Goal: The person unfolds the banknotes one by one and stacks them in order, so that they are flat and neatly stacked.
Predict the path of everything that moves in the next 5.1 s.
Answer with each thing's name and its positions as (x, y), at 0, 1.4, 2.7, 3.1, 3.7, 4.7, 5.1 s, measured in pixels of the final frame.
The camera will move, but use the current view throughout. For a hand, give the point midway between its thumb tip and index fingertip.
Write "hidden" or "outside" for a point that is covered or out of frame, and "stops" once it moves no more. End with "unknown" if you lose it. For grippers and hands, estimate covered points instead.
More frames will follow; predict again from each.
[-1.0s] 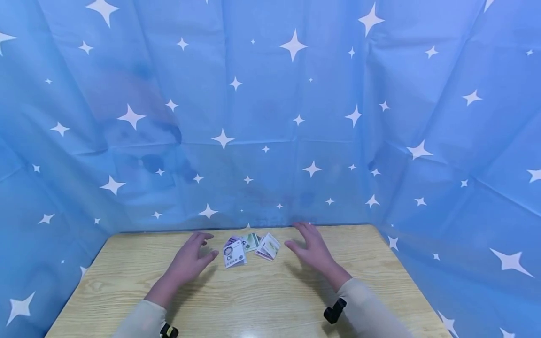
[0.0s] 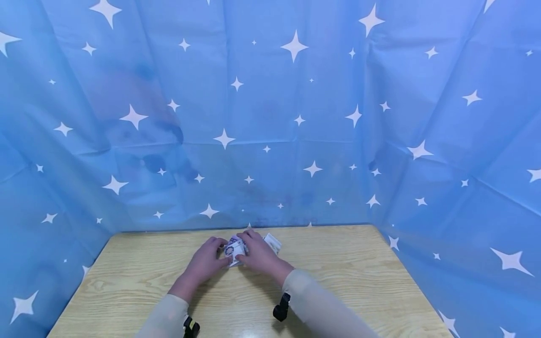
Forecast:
blue and white 10 banknote: (235, 253) (235, 252) (236, 247) (238, 247) (244, 248) (253, 256) (253, 255)
left hand: (236, 252) (238, 254) (236, 252) (239, 250) (243, 243) (254, 254) (255, 256)
right hand: (242, 246) (242, 254) (247, 241) (251, 239) (258, 252) (264, 246) (265, 245)

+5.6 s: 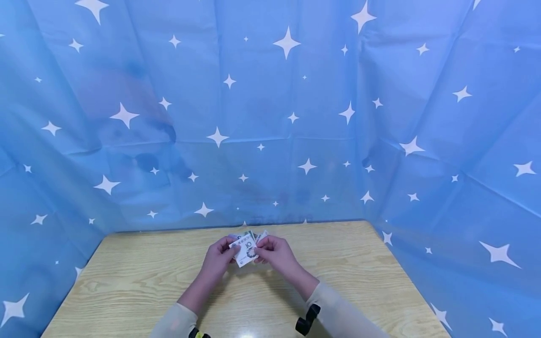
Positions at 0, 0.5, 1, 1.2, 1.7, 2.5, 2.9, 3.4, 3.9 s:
blue and white 10 banknote: (244, 251) (247, 253) (250, 257) (251, 257) (253, 258) stops

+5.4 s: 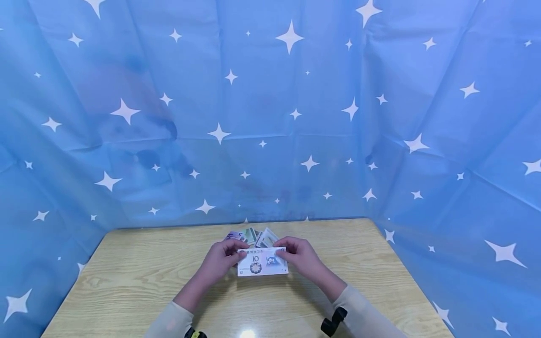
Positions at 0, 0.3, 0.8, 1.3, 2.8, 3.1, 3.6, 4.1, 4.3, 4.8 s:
blue and white 10 banknote: (263, 262) (262, 262) (263, 271) (263, 276) stops
left hand: (253, 252) (253, 253) (255, 263) (256, 268) (255, 270) (251, 260) (237, 238) stops
right hand: (282, 250) (281, 251) (281, 260) (280, 266) (281, 267) (276, 258) (255, 235) (243, 235) (243, 239) (242, 241)

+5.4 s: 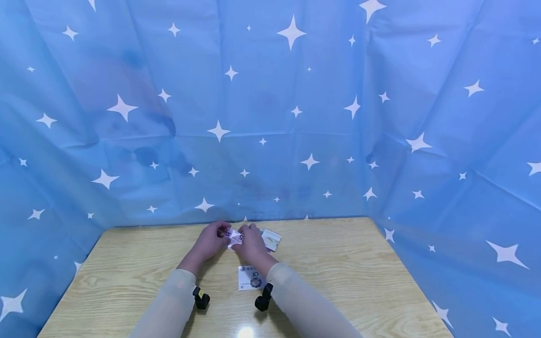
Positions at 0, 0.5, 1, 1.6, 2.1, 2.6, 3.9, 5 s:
purple 5 banknote: (234, 238) (234, 238) (234, 239) (240, 242) (250, 237) stops
left hand: (235, 234) (235, 233) (236, 233) (242, 237) (250, 246) (252, 246) (259, 247) (251, 242)
right hand: (241, 240) (241, 240) (243, 235) (249, 236) (261, 231) (264, 235) (264, 232) (266, 242)

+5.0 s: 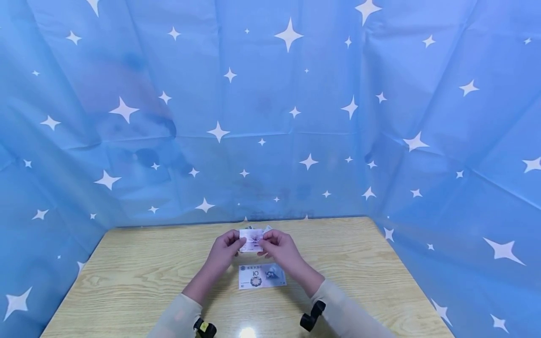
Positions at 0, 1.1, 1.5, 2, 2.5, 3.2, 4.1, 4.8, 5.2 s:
purple 5 banknote: (251, 240) (253, 250) (253, 250) (253, 250) (252, 250) (256, 250) (261, 251) (262, 255) (263, 258)
left hand: (251, 241) (260, 241) (260, 241) (260, 241) (258, 241) (260, 241) (256, 241) (257, 246) (258, 250)
right hand: (266, 241) (265, 240) (265, 240) (264, 240) (265, 242) (270, 244) (274, 243) (277, 244) (278, 247)

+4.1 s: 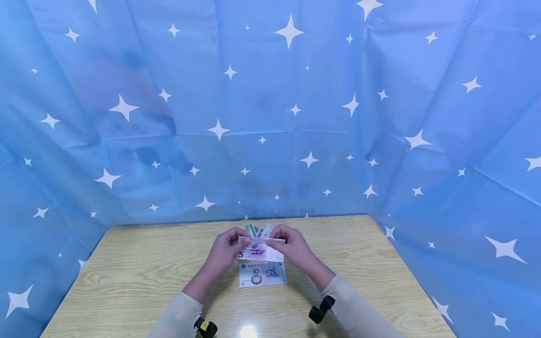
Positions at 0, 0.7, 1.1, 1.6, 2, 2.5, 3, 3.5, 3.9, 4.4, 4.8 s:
purple 5 banknote: (261, 250) (263, 253) (263, 256) (262, 265) (262, 269) (264, 272) stops
left hand: (256, 239) (257, 245) (259, 249) (258, 257) (259, 261) (260, 264) (259, 266) stops
right hand: (274, 241) (278, 242) (278, 245) (278, 256) (278, 259) (279, 261) (278, 263) stops

